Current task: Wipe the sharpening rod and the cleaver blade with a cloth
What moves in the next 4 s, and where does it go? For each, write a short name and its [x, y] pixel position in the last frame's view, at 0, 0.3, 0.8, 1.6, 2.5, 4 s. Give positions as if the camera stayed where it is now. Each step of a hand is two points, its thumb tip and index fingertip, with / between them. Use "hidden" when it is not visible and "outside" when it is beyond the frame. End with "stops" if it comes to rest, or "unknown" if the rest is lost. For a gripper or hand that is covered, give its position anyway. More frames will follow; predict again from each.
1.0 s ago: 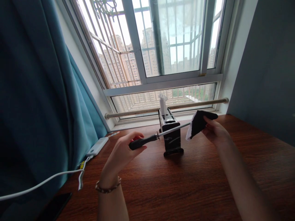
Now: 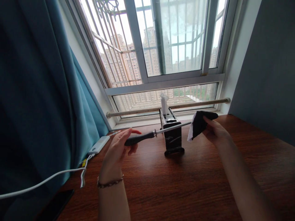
sharpening rod with black handle: [162, 131] [163, 130] [162, 126] [166, 129] [178, 130] [181, 132]
black and white cloth: [200, 124] [199, 124] [199, 124] [198, 125] [182, 135] [187, 142]
left hand: [132, 130]/[140, 134] [133, 130]/[139, 131] [135, 134]/[134, 125] [138, 132]/[138, 143] [164, 138]/[159, 140] [164, 135]/[168, 152]
right hand: [203, 118]/[202, 115] [202, 118]/[201, 115] [203, 118]/[202, 114] [199, 119]/[198, 116] [183, 128]/[182, 126] [186, 131]/[185, 126]

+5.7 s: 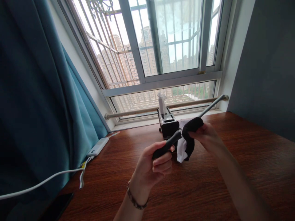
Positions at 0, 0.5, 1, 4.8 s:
sharpening rod with black handle: [183, 131] [171, 125] [174, 127] [170, 83]
black and white cloth: [188, 138] [201, 130] [186, 177] [186, 177]
left hand: [166, 143]/[172, 151] [157, 144]/[163, 151] [166, 147]/[170, 154] unknown
right hand: [186, 134]/[186, 128] [199, 127]/[199, 123] [188, 130]/[186, 116] [169, 75]/[169, 76]

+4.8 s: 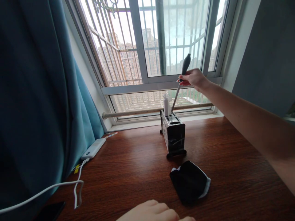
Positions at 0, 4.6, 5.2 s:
sharpening rod with black handle: [179, 85] [171, 106] [171, 106]
cleaver with white handle: [167, 106] [176, 73] [177, 113]
right hand: [179, 77]/[179, 78] [207, 46]/[214, 44] unknown

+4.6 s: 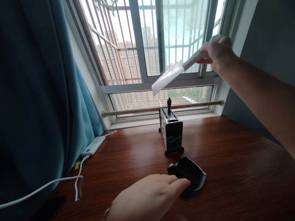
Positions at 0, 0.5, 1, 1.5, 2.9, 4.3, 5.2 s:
black and white cloth: [188, 174] [188, 174] [188, 174] [188, 174] [213, 169] [227, 173] [232, 158]
cleaver with white handle: [174, 73] [175, 110] [175, 154] [174, 177] [196, 182] [199, 181] [212, 172]
left hand: outside/[194, 186] [228, 178]/[210, 147] [206, 179]/[203, 178] [178, 218]/[172, 217] [192, 195]/[186, 189] [189, 198]/[183, 194] [204, 186]/[195, 184]

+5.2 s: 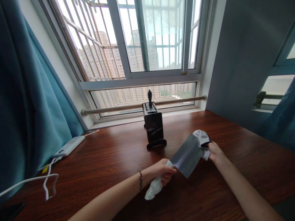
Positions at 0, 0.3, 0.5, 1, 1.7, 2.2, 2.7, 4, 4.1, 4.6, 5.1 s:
black and white cloth: [203, 142] [209, 139] [210, 134] [178, 161] [186, 139] [197, 142] [197, 144] [196, 144] [196, 144] [190, 140] [192, 139]
cleaver with white handle: [185, 158] [182, 153] [179, 152] [182, 148] [183, 161] [181, 156] [179, 154] [179, 153] stops
right hand: [200, 141]/[201, 139] [211, 137]/[210, 133] [207, 142]/[206, 140] [179, 169]/[170, 158] [188, 140]/[184, 136] [192, 137]/[190, 137] [191, 139]/[190, 139] [192, 136]/[190, 138] [192, 136]/[190, 137] [190, 138]/[188, 137] [192, 136]/[192, 136]

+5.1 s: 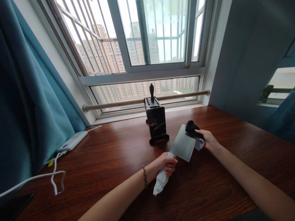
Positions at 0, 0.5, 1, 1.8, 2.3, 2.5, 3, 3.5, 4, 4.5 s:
black and white cloth: [195, 134] [186, 138] [179, 147] [178, 151] [184, 137] [187, 133] [182, 147] [186, 144] [185, 145] [188, 142]
cleaver with white handle: [182, 146] [180, 152] [180, 153] [183, 151] [186, 158] [186, 157] [179, 155] [180, 153] [179, 153] [181, 155]
left hand: [179, 163]/[172, 161] [178, 164]/[172, 162] [178, 165]/[174, 162] [179, 167]/[174, 165] [181, 171]/[177, 167] [181, 171]/[176, 167] [177, 164]/[171, 162] [177, 164]/[172, 162] [177, 163]/[171, 162] [180, 166]/[176, 162]
right hand: [195, 131]/[195, 130] [192, 136]/[190, 135] [183, 148]/[177, 141] [180, 154]/[172, 149] [187, 138]/[183, 134] [192, 135]/[188, 130] [186, 148]/[179, 146] [190, 145]/[185, 142] [189, 146]/[182, 145] [189, 145]/[183, 138]

